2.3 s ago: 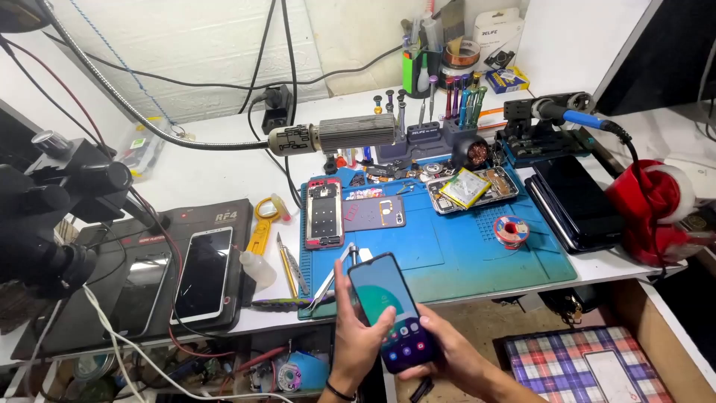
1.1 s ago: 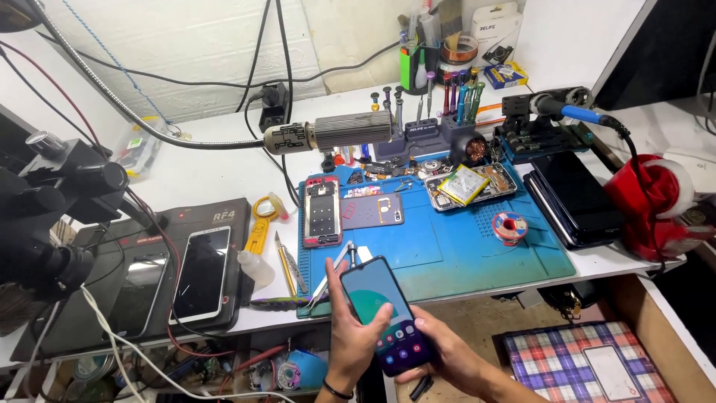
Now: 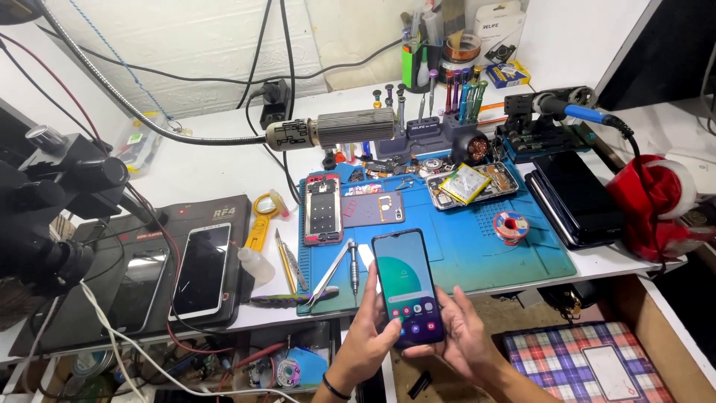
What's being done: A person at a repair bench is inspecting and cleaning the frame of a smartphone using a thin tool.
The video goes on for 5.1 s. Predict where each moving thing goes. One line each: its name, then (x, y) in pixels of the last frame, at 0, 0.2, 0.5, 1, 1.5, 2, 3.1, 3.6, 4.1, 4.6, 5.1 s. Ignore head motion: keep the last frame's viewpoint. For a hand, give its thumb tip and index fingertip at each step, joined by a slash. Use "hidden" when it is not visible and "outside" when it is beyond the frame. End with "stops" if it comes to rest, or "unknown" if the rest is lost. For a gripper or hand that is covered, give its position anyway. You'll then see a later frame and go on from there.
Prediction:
black smartphone with loose display panel: (408, 289) (410, 289) (408, 290) (409, 289) (410, 289) (388, 301) (380, 307) (383, 308) (390, 297) stops
left hand: (399, 315)/(375, 262) (402, 326)/(375, 262) (403, 328)/(376, 262) (401, 325)/(375, 262) (398, 331)/(380, 261) (409, 311)/(351, 265) (400, 310)/(350, 267) (398, 310)/(352, 265) (399, 311)/(383, 269) (395, 310)/(361, 264) (397, 307)/(352, 257)
right hand: (455, 287)/(415, 286) (456, 286)/(410, 284) (456, 286)/(409, 283) (456, 287)/(409, 285) (458, 285)/(411, 283) (438, 305)/(397, 303) (420, 325)/(387, 312) (411, 330)/(390, 308) (408, 336)/(396, 289) (411, 333)/(398, 290) (413, 331)/(399, 293)

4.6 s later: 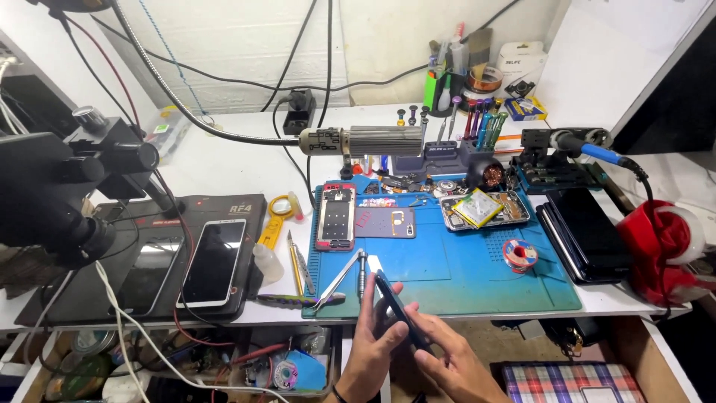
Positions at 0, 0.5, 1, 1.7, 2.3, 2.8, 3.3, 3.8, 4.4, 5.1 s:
left hand: (403, 324)/(372, 275) (406, 322)/(364, 267) (393, 322)/(371, 290) (388, 323)/(365, 297) (412, 336)/(368, 275) (415, 339)/(362, 275) (418, 342)/(372, 273) (410, 329)/(367, 275) (426, 343)/(390, 282) (424, 342)/(413, 296)
right hand: (418, 349)/(406, 305) (419, 348)/(406, 309) (415, 356)/(398, 316) (416, 357)/(396, 317) (420, 351)/(408, 308) (424, 352)/(411, 303) (422, 358)/(415, 301) (424, 352)/(411, 306) (418, 351)/(414, 301) (419, 358)/(414, 297)

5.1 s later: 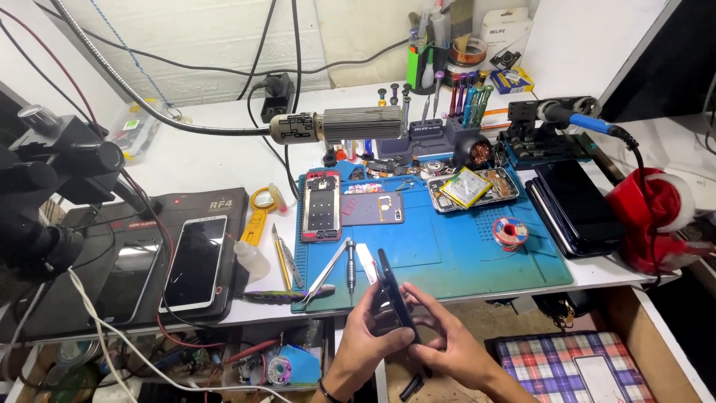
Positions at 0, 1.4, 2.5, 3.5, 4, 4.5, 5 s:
black smartphone with loose display panel: (397, 305) (426, 362) (429, 356) (467, 289) (432, 299) (421, 306) (422, 306)
left hand: (413, 330)/(402, 282) (418, 385)/(415, 311) (418, 381)/(412, 300) (425, 364)/(413, 295) (426, 364)/(405, 285) (423, 365)/(414, 298) (424, 361)/(413, 297)
right hand: (411, 345)/(404, 283) (410, 382)/(421, 309) (410, 383)/(419, 307) (478, 316)/(432, 280) (419, 349)/(421, 296) (412, 353)/(404, 295) (414, 356)/(408, 292)

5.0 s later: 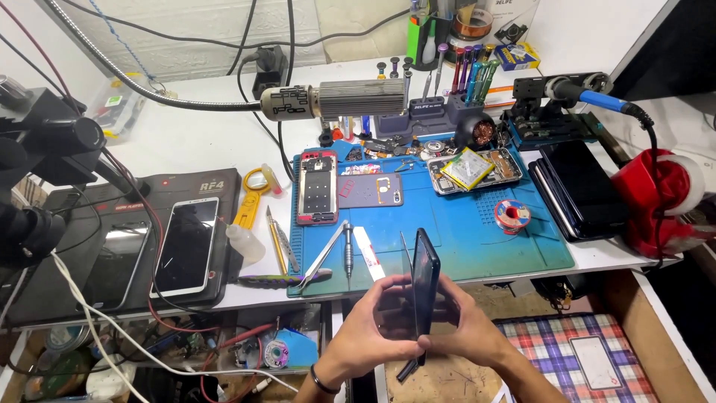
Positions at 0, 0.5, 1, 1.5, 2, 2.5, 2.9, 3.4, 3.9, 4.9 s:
black smartphone with loose display panel: (423, 291) (432, 305) (430, 329) (434, 338) (433, 339) (432, 334) (429, 326) (427, 320) (437, 321) (448, 286)
left hand: (426, 347)/(414, 281) (424, 355)/(417, 287) (419, 361)/(416, 287) (422, 359)/(418, 289) (423, 360)/(419, 290) (426, 363)/(417, 290) (423, 363)/(420, 290) (425, 361)/(417, 288) (418, 357)/(419, 292) (415, 325)/(382, 253)
right hand: (414, 341)/(409, 276) (415, 356)/(417, 278) (415, 363)/(422, 284) (417, 364)/(427, 284) (415, 365)/(422, 289) (414, 364)/(419, 289) (413, 365)/(420, 285) (413, 362)/(421, 283) (416, 364)/(417, 287) (438, 304)/(440, 282)

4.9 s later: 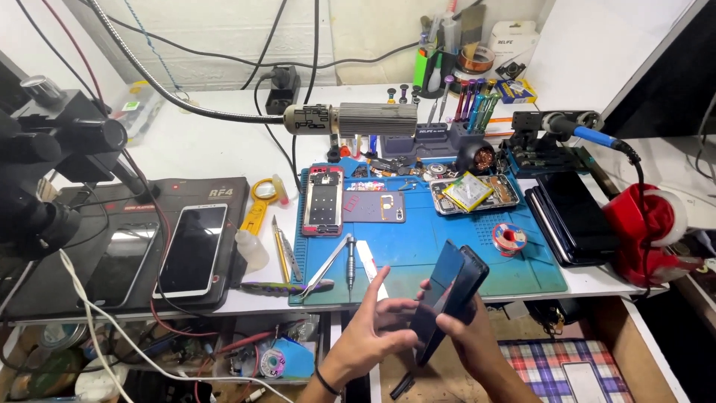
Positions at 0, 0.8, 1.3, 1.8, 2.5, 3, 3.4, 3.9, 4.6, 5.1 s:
black smartphone with loose display panel: (449, 300) (491, 288) (441, 322) (423, 335) (410, 331) (412, 332) (422, 325) (449, 311) (442, 311) (435, 313)
left hand: (417, 335)/(385, 265) (408, 319)/(403, 286) (402, 312)/(412, 289) (396, 313)/(410, 308) (377, 290)/(400, 304) (371, 288)/(402, 292) (372, 293)/(401, 273) (386, 304)/(405, 309) (417, 328)/(419, 311) (410, 318)/(409, 298)
right hand: (438, 317)/(440, 296) (513, 298)/(468, 264) (456, 330)/(412, 305) (439, 339)/(411, 311) (428, 300)/(380, 332) (445, 296)/(405, 290) (463, 301)/(417, 286) (496, 289)/(455, 279) (481, 295)/(448, 275) (455, 302)/(437, 285)

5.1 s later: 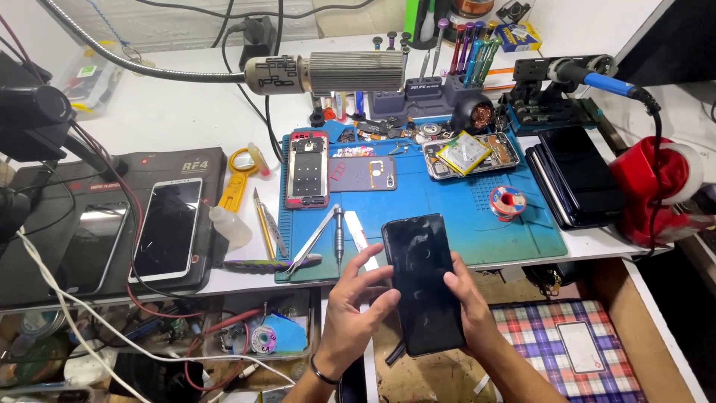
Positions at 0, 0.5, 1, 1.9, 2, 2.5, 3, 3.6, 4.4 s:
black smartphone with loose display panel: (424, 284) (405, 300) (404, 301) (413, 296) (422, 293) (457, 284) (456, 278) (448, 283) (428, 289)
left hand: (396, 292)/(396, 270) (392, 285)/(381, 310) (392, 284)/(399, 288) (366, 273)/(375, 254) (359, 272)/(369, 252) (362, 270)/(378, 263) (364, 272)/(379, 269) (365, 273)/(380, 270) (383, 283)/(391, 269)
right hand: (446, 272)/(427, 254) (431, 284)/(401, 275) (419, 296)/(402, 272) (428, 288)/(418, 269) (436, 281)/(423, 260) (469, 267)/(443, 252) (470, 264)/(445, 248) (462, 267)/(443, 249) (444, 283)/(428, 258)

